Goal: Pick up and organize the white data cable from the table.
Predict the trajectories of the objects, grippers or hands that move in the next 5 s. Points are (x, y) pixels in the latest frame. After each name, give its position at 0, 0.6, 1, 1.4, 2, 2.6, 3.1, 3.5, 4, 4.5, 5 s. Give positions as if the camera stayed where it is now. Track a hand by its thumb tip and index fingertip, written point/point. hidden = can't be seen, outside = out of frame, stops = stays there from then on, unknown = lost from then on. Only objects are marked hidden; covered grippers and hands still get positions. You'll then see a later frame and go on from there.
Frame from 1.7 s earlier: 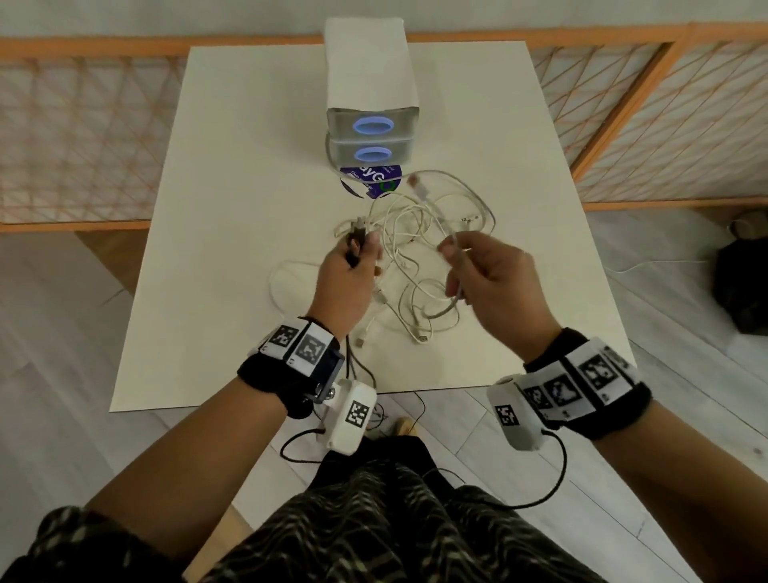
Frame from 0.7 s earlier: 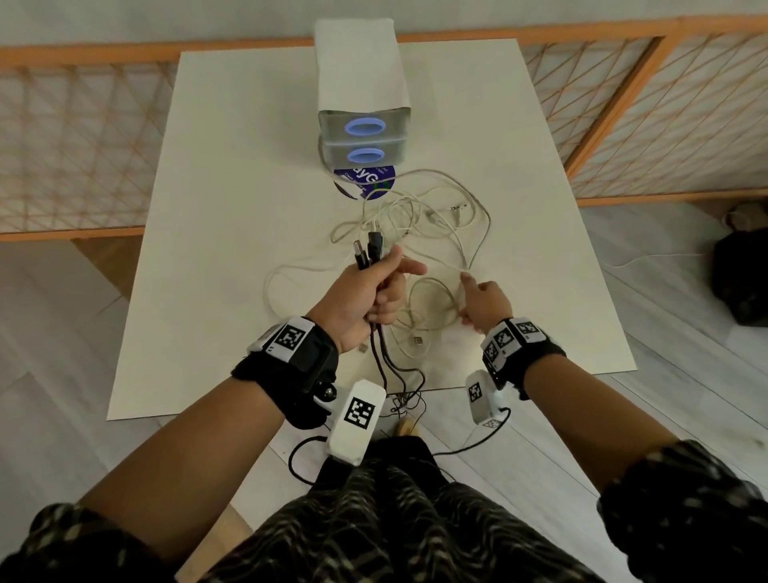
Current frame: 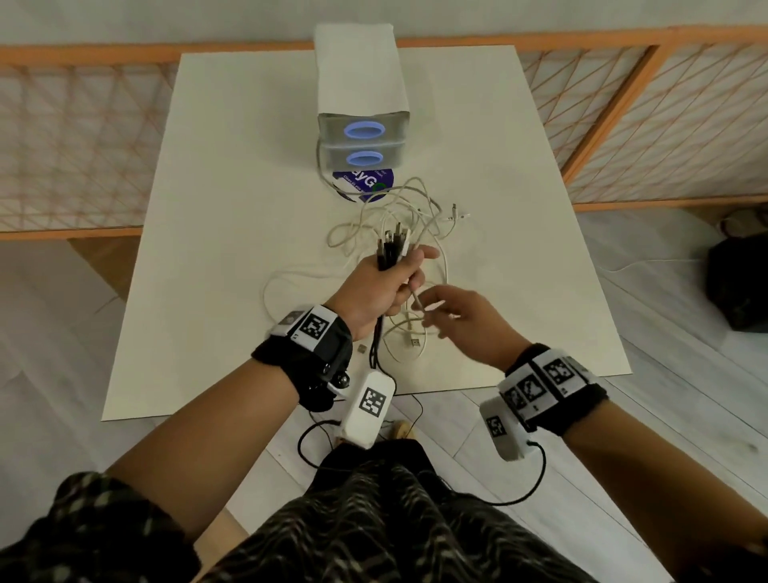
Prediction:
bundle of black and white data cables: (389, 255) (348, 263) (357, 280) (346, 308) (335, 298) (309, 313) (330, 322) (315, 309) (371, 278) (383, 307) (331, 293)
tangled white data cable: (408, 240) (407, 256) (409, 256) (403, 259) (406, 261) (406, 263) (400, 251) (405, 252) (404, 245) (401, 248) (407, 253)
left hand: (419, 248)/(437, 257) (377, 264)/(395, 263) (387, 276)/(402, 279) (379, 303)/(396, 318) (373, 296)/(367, 326) (355, 300)/(325, 337) (365, 320)/(362, 353) (343, 304)/(338, 331) (406, 276)/(405, 288) (423, 307)/(426, 325) (363, 292)/(380, 290)
right hand: (431, 312)/(416, 307) (436, 282)/(418, 272) (432, 320)/(415, 320) (409, 292)/(395, 304) (403, 402)/(413, 389) (406, 405)/(401, 407) (397, 323)/(384, 311) (416, 315)/(420, 313) (401, 286)/(401, 293) (408, 284)/(413, 247) (423, 311)/(420, 269)

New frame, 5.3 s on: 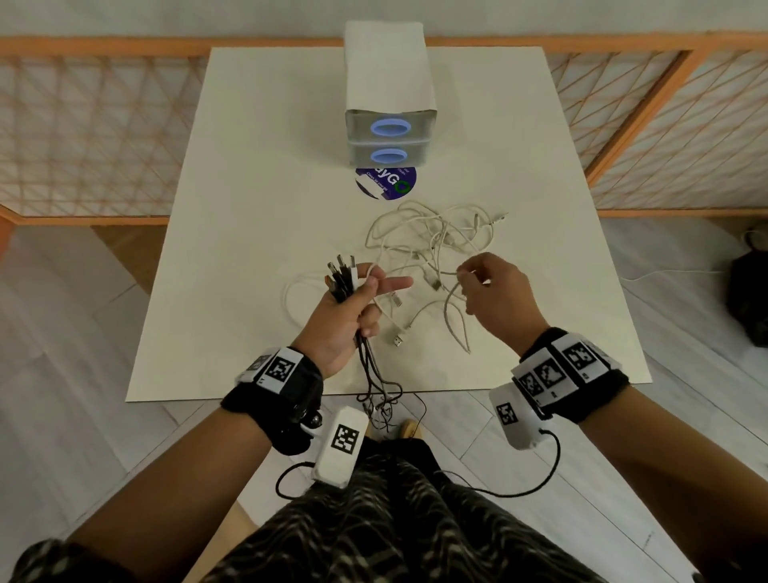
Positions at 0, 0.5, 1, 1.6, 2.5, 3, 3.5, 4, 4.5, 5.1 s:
bundle of black and white data cables: (343, 286) (393, 312) (366, 293) (336, 283) (377, 317) (373, 282) (365, 275) (329, 253) (357, 267) (331, 252)
tangled white data cable: (432, 250) (427, 246) (431, 255) (432, 257) (437, 257) (443, 258) (430, 268) (399, 278) (397, 266) (398, 268)
left hand: (375, 280)/(381, 282) (413, 314)/(427, 329) (391, 282)/(410, 302) (359, 267)/(373, 308) (412, 349)/(407, 349) (412, 289)/(405, 297) (407, 281)/(408, 280) (370, 252)/(378, 250) (399, 273)/(407, 274) (373, 248)/(381, 250)
right hand: (463, 273)/(459, 274) (422, 270)/(405, 276) (400, 328)/(391, 339) (387, 319)/(388, 336) (408, 297)/(394, 322) (412, 309)/(407, 320) (424, 308)/(420, 314) (444, 380)/(440, 388) (404, 307)/(412, 317) (411, 320)/(407, 320)

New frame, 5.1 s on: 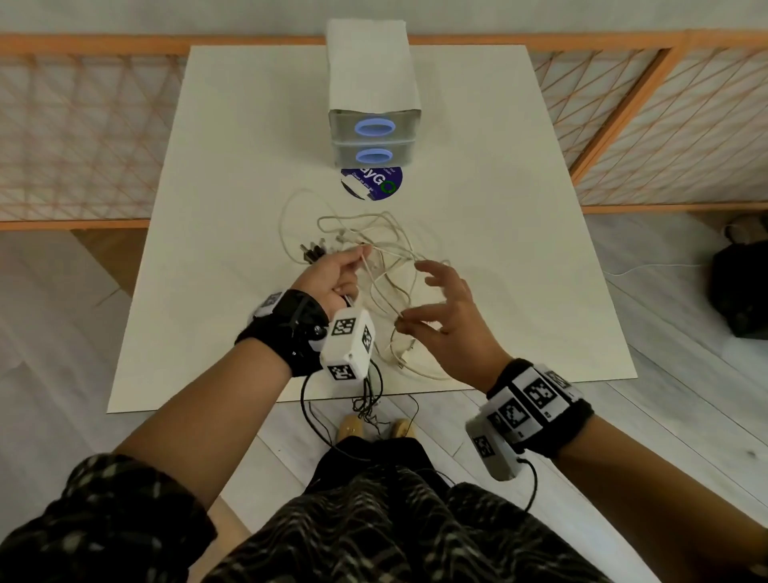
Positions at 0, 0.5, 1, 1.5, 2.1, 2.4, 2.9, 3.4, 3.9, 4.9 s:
bundle of black and white data cables: (316, 255) (342, 284) (305, 277) (305, 292) (317, 269) (334, 283) (378, 333) (372, 347) (360, 410) (364, 360)
tangled white data cable: (384, 270) (389, 271) (391, 289) (392, 295) (403, 300) (399, 300) (388, 294) (380, 294) stops
left hand: (359, 250)/(367, 252) (385, 287)/(395, 287) (343, 268)/(352, 271) (332, 284)/(348, 296) (342, 252)/(382, 263) (372, 298)/(383, 303) (390, 346)/(379, 344) (391, 369)/(362, 364) (356, 438)/(336, 423) (388, 370)/(390, 375)
right hand: (397, 323)/(394, 323) (423, 300)/(408, 290) (443, 330)/(426, 333) (505, 279)/(493, 281) (493, 325)/(487, 329) (454, 331)/(467, 320) (465, 333)/(477, 340) (437, 315)/(421, 313) (473, 250)/(470, 247) (467, 289)/(474, 313)

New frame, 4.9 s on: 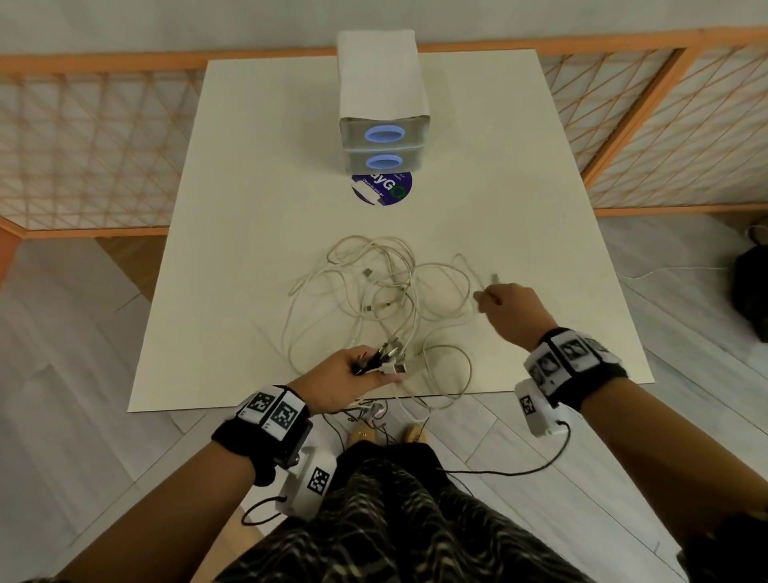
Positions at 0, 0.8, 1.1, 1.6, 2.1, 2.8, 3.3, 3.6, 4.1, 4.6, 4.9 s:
bundle of black and white data cables: (373, 362) (355, 347) (330, 324) (370, 294) (359, 308) (333, 364) (406, 307) (375, 290) (398, 314) (392, 286) (390, 277)
tangled white data cable: (390, 301) (388, 298) (388, 299) (387, 278) (388, 283) (391, 293) (396, 272) (378, 264) (409, 290) (420, 272) (419, 287)
left hand: (398, 372)/(399, 377) (380, 354)/(366, 386) (358, 320)/(338, 354) (393, 282)/(384, 319) (381, 310)/(378, 339) (354, 373)/(341, 395) (436, 310)/(441, 336) (412, 297)/(414, 300) (427, 334)/(431, 335) (413, 277)/(434, 296) (428, 281)/(440, 283)
right hand: (476, 292)/(484, 316) (458, 361)/(455, 344) (450, 364)/(455, 375) (383, 373)/(399, 379) (391, 358)/(413, 384) (434, 319)/(431, 323) (441, 297)/(440, 315) (422, 357)/(428, 367) (424, 302)/(421, 310) (440, 318)/(426, 315) (452, 328)/(437, 307)

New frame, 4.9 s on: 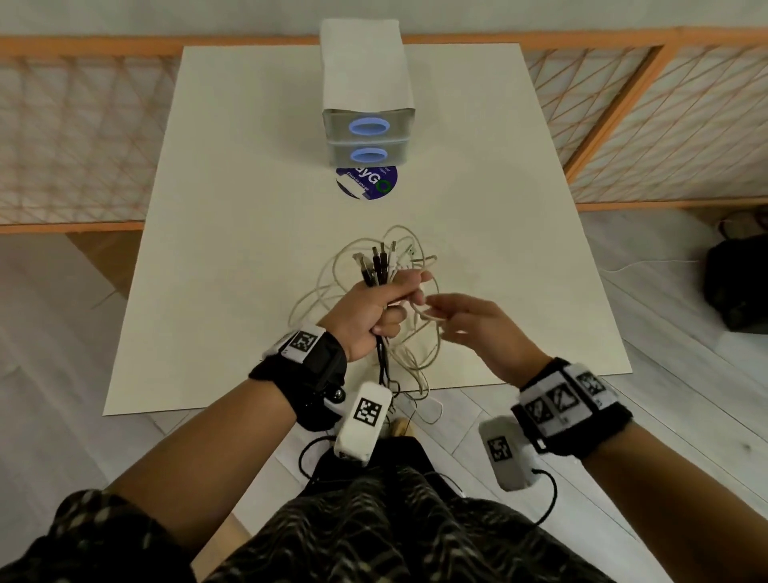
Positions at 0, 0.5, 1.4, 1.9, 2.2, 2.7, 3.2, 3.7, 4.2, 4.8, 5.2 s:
bundle of black and white data cables: (377, 273) (376, 271) (374, 283) (311, 311) (300, 305) (310, 287) (314, 295) (362, 296) (280, 297) (236, 292) (275, 298)
tangled white data cable: (406, 282) (409, 302) (392, 280) (377, 301) (372, 294) (373, 290) (380, 298) (346, 338) (345, 324) (419, 266) (422, 263)
left hand: (414, 276)/(427, 278) (403, 265)/(421, 277) (413, 297)/(418, 288) (345, 311)/(364, 343) (331, 306)/(348, 343) (344, 292)/(365, 334) (344, 292)/(359, 316) (420, 332)/(392, 327) (302, 283)/(303, 324) (264, 271)/(248, 322) (303, 285)/(299, 320)
right hand: (439, 323)/(424, 302) (432, 282)/(421, 281) (414, 300)/(407, 308) (453, 372)/(441, 370) (419, 419)/(402, 405) (387, 424)/(368, 414) (442, 339)/(438, 335) (375, 292)/(374, 310) (386, 363)/(365, 336) (439, 321)/(444, 332) (476, 291)/(468, 308)

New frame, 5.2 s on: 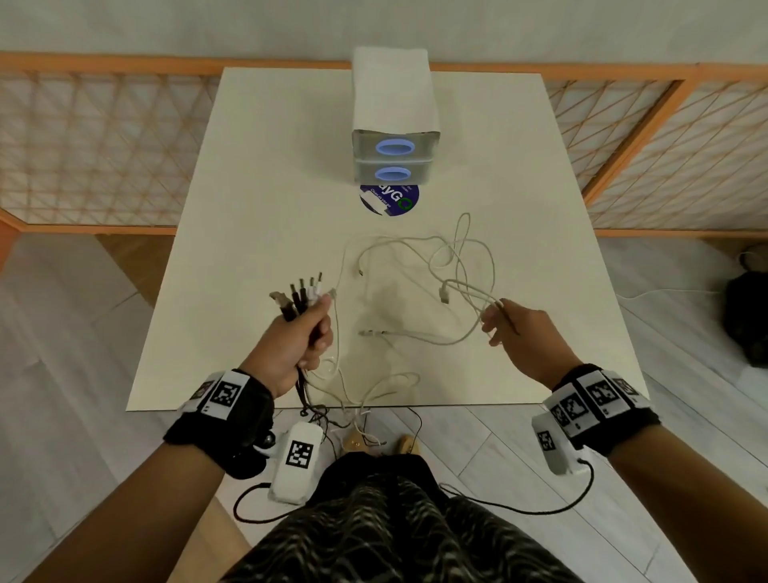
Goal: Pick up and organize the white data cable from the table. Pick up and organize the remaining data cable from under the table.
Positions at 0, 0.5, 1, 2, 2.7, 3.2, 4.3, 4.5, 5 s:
bundle of black and white data cables: (300, 305) (345, 312) (363, 322) (376, 322) (378, 314) (366, 312) (403, 298) (404, 298) (417, 316)
tangled white data cable: (442, 279) (446, 284) (415, 290) (426, 302) (431, 352) (422, 374) (433, 287) (427, 284) (439, 289)
left hand: (327, 294)/(322, 328) (369, 310)/(377, 328) (396, 323)/(397, 339) (411, 334)/(406, 346) (410, 320)/(396, 355) (394, 317)/(414, 334) (435, 293)/(428, 338) (448, 307)/(441, 334) (438, 378)/(436, 386)
right hand: (494, 309)/(485, 326) (470, 351)/(470, 323) (428, 365)/(423, 357) (457, 346)/(449, 374) (442, 387)/(435, 373) (426, 345)/(417, 313) (368, 417)/(365, 390) (377, 388)/(383, 401) (401, 327)/(402, 354)

